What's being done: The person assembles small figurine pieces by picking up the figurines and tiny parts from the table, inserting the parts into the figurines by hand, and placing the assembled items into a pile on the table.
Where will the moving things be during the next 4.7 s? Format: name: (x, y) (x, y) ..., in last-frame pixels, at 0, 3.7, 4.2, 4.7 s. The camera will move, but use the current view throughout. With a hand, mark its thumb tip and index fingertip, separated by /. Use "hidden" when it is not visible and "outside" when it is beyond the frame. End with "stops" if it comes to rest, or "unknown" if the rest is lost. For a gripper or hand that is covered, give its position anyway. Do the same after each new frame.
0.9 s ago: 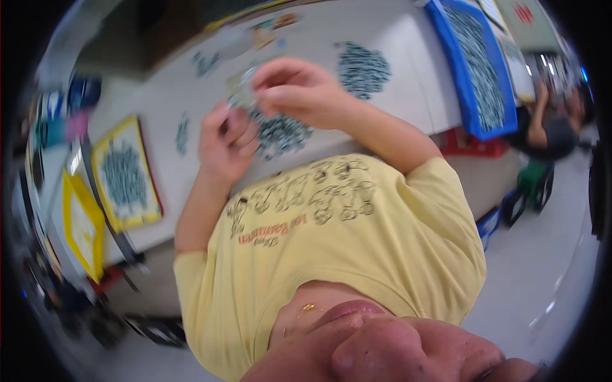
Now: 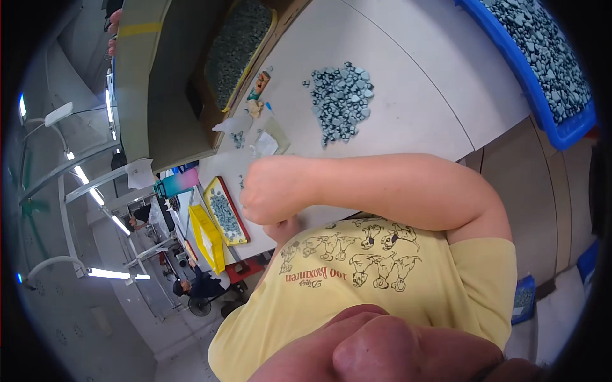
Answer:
right hand: (272, 209)/(275, 204) (293, 206)/(289, 212) (296, 225)/(290, 212) (278, 226)/(274, 214)

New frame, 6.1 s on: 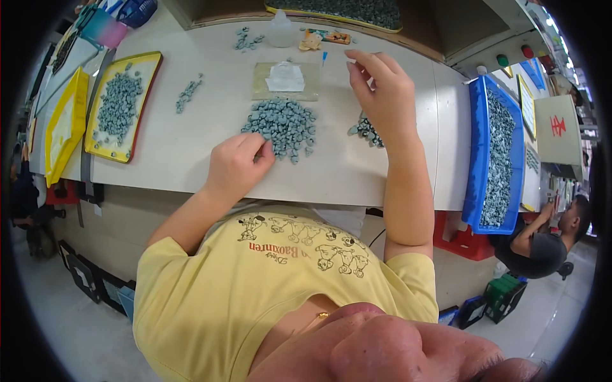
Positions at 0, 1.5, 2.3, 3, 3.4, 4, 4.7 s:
small blue-gray and black figurine piece: hidden hidden (303, 75) (253, 90) (264, 64) (252, 64) (235, 78)
left hand: (266, 145)/(258, 151) (179, 94)/(187, 88) (241, 83)/(255, 85) (246, 93)/(257, 97) (230, 85)/(248, 84) (222, 76)/(236, 77) (220, 80)/(227, 93)
right hand: (349, 70)/(348, 64) (333, 96)/(333, 88) (306, 82)/(311, 67) (260, 102)/(250, 89) (282, 78)/(268, 65) (267, 78)/(255, 65) (244, 83)/(237, 77)

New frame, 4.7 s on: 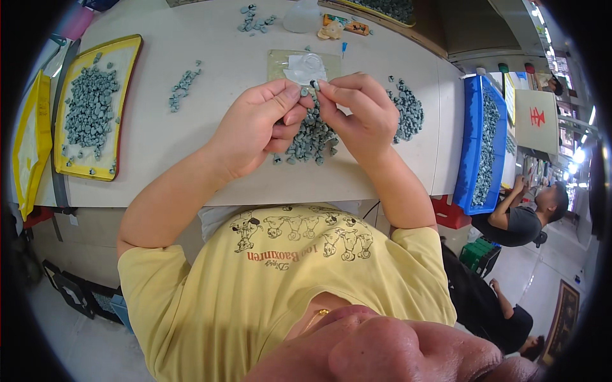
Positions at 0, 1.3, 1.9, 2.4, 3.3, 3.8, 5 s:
small blue-gray and black figurine piece: (314, 84) (303, 100) (302, 103) hidden hidden hidden hidden
small blue-gray and black figurine piece: hidden hidden hidden hidden (381, 122) (369, 109) (337, 82)
left hand: (294, 84)/(304, 104) (296, 99)/(290, 109) (308, 100)/(312, 104) (347, 106)/(349, 110) (359, 117)/(355, 120) (346, 112)/(346, 111) (310, 87)/(315, 102)
right hand: (322, 92)/(324, 87) (310, 109)/(314, 104) (399, 79)/(401, 70) (383, 104)/(385, 91) (381, 140)/(388, 129) (380, 123)/(387, 113) (344, 91)/(346, 79)

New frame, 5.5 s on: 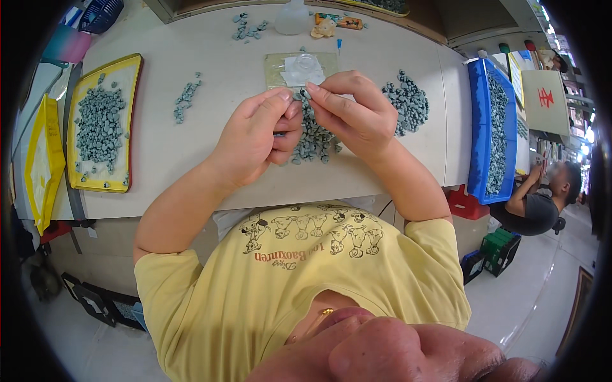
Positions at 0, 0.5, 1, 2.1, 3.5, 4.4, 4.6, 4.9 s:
small blue-gray and black figurine piece: (303, 93) (299, 96) (300, 95) (303, 97) (243, 84) hidden hidden hidden
small blue-gray and black figurine piece: hidden hidden hidden hidden hidden (312, 43) (310, 40) (327, 11)
left hand: (287, 92)/(286, 115) (287, 93)/(283, 120) (290, 92)/(297, 115) (292, 99)/(291, 128) (237, 62)/(252, 58) (301, 45)/(316, 48) (294, 38)/(308, 43) (309, 8)/(323, 20)
right hand: (317, 100)/(311, 89) (313, 108)/(306, 94) (311, 105)/(307, 96) (312, 105)/(308, 90) (396, 89)/(392, 78) (329, 56)/(331, 38) (330, 59)/(325, 34) (344, 36)/(348, 9)

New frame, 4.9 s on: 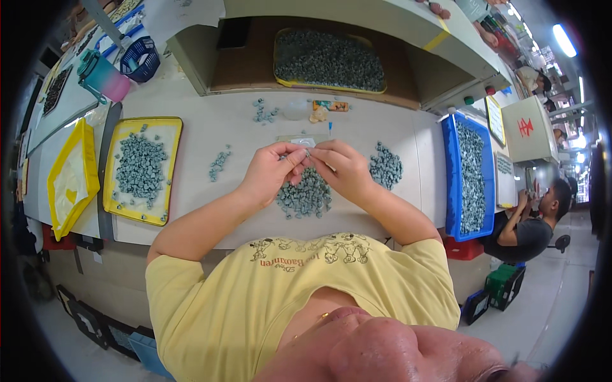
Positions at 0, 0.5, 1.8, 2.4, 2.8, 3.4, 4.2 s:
small blue-gray and black figurine piece: (308, 152) (299, 135) (282, 148) (278, 153) (276, 157) (272, 152) hidden
left hand: (301, 151)/(307, 153) (277, 140)/(281, 136) (269, 147)/(273, 157) (271, 150)/(271, 162) (269, 153)/(273, 163) (266, 154)/(268, 163) (270, 156)/(265, 169)
right hand: (315, 162)/(315, 154) (313, 145)/(304, 135) (286, 150)/(286, 151) (284, 158)/(282, 153) (281, 160)/(277, 156) (281, 156)/(277, 148) (288, 154)/(283, 148)

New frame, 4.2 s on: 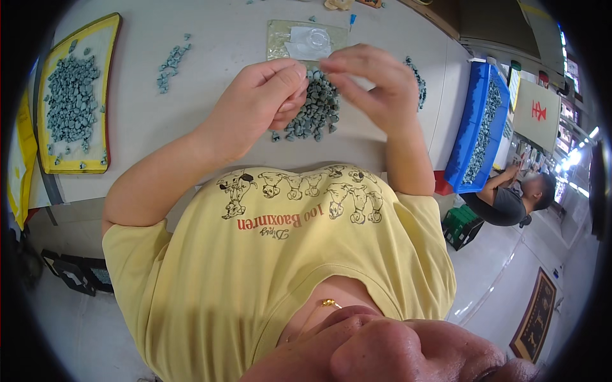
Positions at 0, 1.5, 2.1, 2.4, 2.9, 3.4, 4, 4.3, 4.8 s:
small blue-gray and black figurine piece: hidden (328, 46) (319, 45) (318, 45) (326, 48) (306, 67) (293, 75) (289, 73) hidden
tiny blue-gray insert part: hidden hidden hidden (297, 57) (301, 62) (290, 55) (288, 62) (286, 68) hidden
thin white stick: hidden hidden hidden hidden hidden hidden (332, 100) (323, 103) (386, 79)
left hand: (306, 71)/(289, 100) (301, 63)/(315, 71) (292, 56)/(298, 51) (289, 54)/(294, 58) (292, 56)/(296, 65) (287, 54)/(278, 84) (282, 60)/(279, 94) (279, 62)/(277, 97) (289, 71)/(296, 85)
right hand: (340, 71)/(336, 59) (337, 57)/(337, 48) (339, 68)/(323, 46) (337, 61)/(327, 47) (337, 55)/(330, 53) (316, 76)/(317, 72) (300, 84)/(301, 83) (298, 83)/(299, 74) (389, 82)/(386, 73)

